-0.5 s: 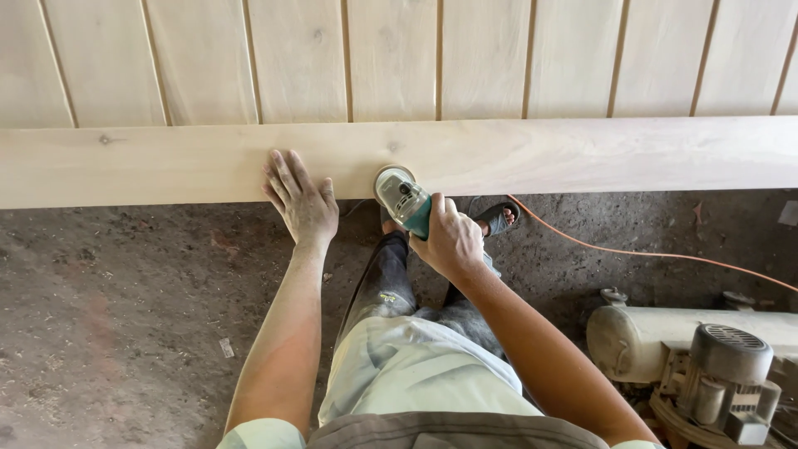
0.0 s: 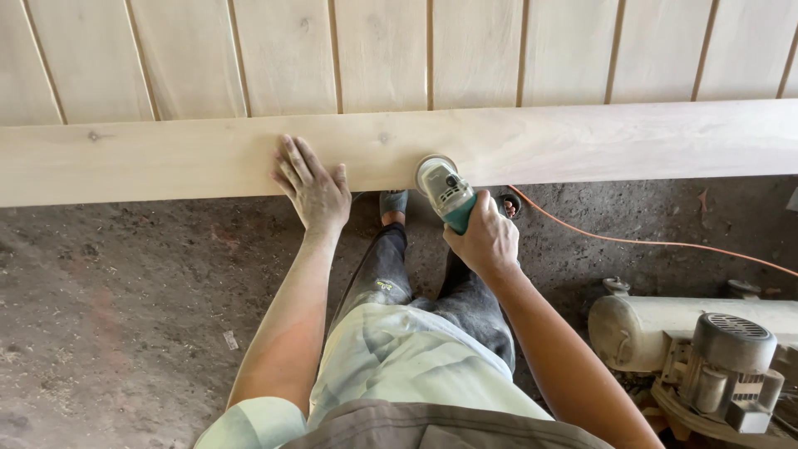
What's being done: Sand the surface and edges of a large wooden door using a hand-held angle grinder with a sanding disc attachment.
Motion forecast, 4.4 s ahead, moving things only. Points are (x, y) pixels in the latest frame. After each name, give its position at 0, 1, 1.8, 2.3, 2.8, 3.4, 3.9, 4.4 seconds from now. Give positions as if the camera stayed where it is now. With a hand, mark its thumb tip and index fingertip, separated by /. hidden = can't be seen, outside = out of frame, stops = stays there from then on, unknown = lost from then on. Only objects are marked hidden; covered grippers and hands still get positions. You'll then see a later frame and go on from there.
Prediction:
teal and silver angle grinder: (454, 203) (523, 200) (584, 191) (634, 189) (710, 163) outside outside outside
left hand: (337, 161)/(290, 140) (447, 166)/(404, 129) (476, 165)/(430, 120) (484, 167)/(429, 120) (461, 154)/(411, 107) stops
right hand: (448, 229)/(479, 203) (515, 226)/(551, 202) (569, 217)/(612, 200) (614, 211)/(663, 200) (681, 186)/(736, 177) (763, 164)/outside (786, 131)/outside (763, 126)/outside

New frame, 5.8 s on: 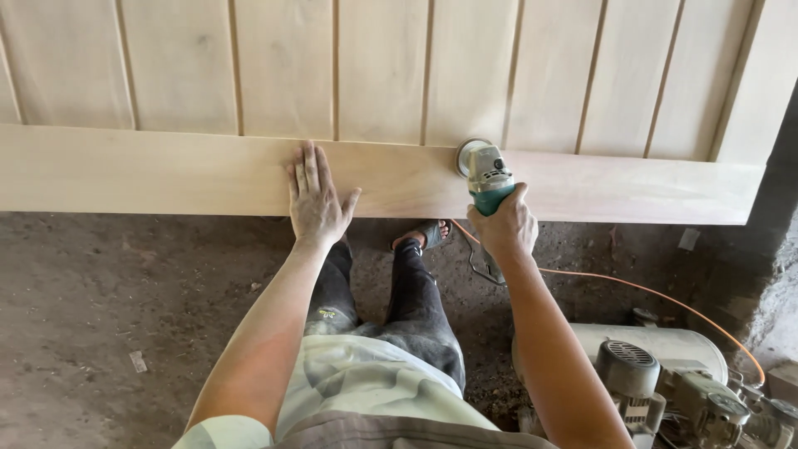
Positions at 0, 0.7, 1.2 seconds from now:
teal and silver angle grinder: (490, 185) (379, 167) (304, 156)
left hand: (359, 188)/(315, 147) (252, 182)/(195, 159) (195, 166)/(133, 146)
right hand: (474, 210)/(513, 193) (373, 196)/(406, 170) (308, 188)/(331, 151)

